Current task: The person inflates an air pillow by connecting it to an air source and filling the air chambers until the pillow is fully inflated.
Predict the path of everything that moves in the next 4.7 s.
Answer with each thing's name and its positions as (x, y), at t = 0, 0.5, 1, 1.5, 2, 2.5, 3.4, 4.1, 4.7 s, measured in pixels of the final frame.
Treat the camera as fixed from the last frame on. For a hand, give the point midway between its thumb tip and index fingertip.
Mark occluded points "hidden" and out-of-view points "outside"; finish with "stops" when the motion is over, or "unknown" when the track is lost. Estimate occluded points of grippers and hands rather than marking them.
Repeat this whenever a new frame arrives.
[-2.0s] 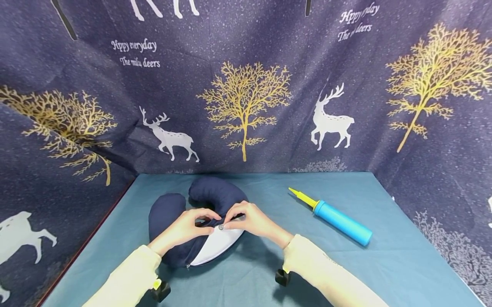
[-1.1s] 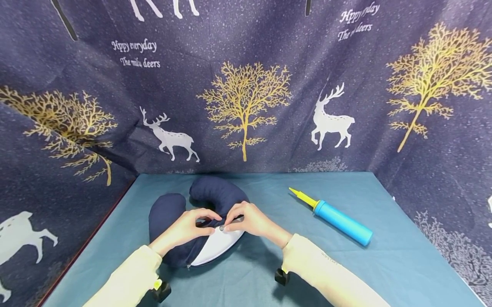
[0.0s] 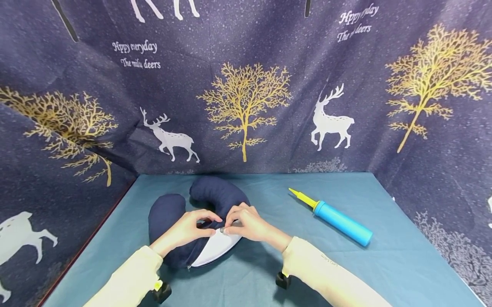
left hand: (217, 228) (217, 228) (216, 226) (216, 225) (211, 225) (212, 225) (214, 223) (207, 225) (212, 225)
right hand: (224, 234) (224, 234) (223, 232) (222, 228) (222, 227) (223, 226) (221, 223) (222, 225) (221, 229)

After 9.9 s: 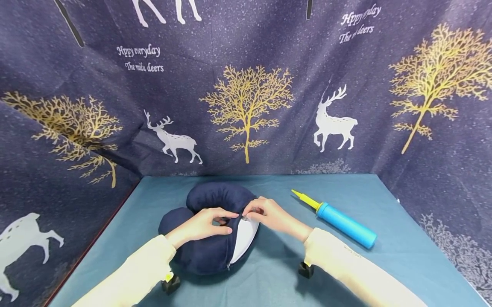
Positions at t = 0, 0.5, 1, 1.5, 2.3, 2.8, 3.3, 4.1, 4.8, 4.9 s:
navy U-shaped neck pillow: (220, 223) (223, 222) (225, 222) (224, 225) (229, 224) stops
left hand: (233, 224) (237, 224) (237, 224) (234, 225) (220, 238) stops
right hand: (244, 216) (248, 215) (250, 210) (247, 213) (245, 212) (244, 210) (246, 214) (243, 213) (255, 217) (257, 219)

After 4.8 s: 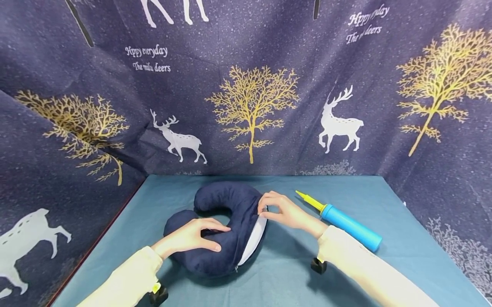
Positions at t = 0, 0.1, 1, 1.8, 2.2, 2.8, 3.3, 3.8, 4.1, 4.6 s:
right hand: (259, 217) (261, 219) (266, 231) (264, 222) (264, 219) (265, 219) (265, 221) (261, 234) (259, 252) (254, 258)

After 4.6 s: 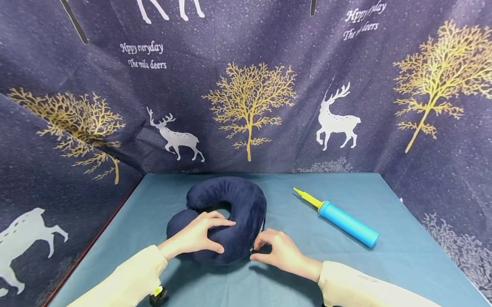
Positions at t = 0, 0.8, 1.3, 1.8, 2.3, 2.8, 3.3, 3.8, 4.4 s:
right hand: (252, 256) (252, 255) (257, 252) (262, 246) (265, 240) (266, 235) (267, 229) (268, 221) (271, 231)

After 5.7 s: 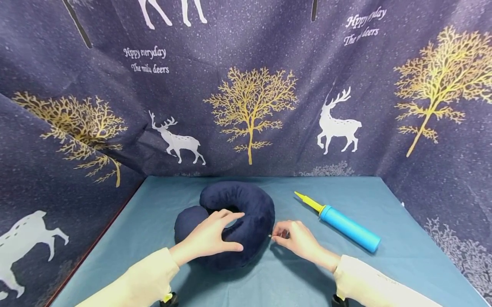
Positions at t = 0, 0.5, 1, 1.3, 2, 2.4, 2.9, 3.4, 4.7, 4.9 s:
left hand: (242, 232) (247, 242) stops
right hand: (272, 240) (273, 241) (275, 239) (276, 236) (277, 230) (277, 225) (278, 219) (277, 213) (274, 198) (273, 198)

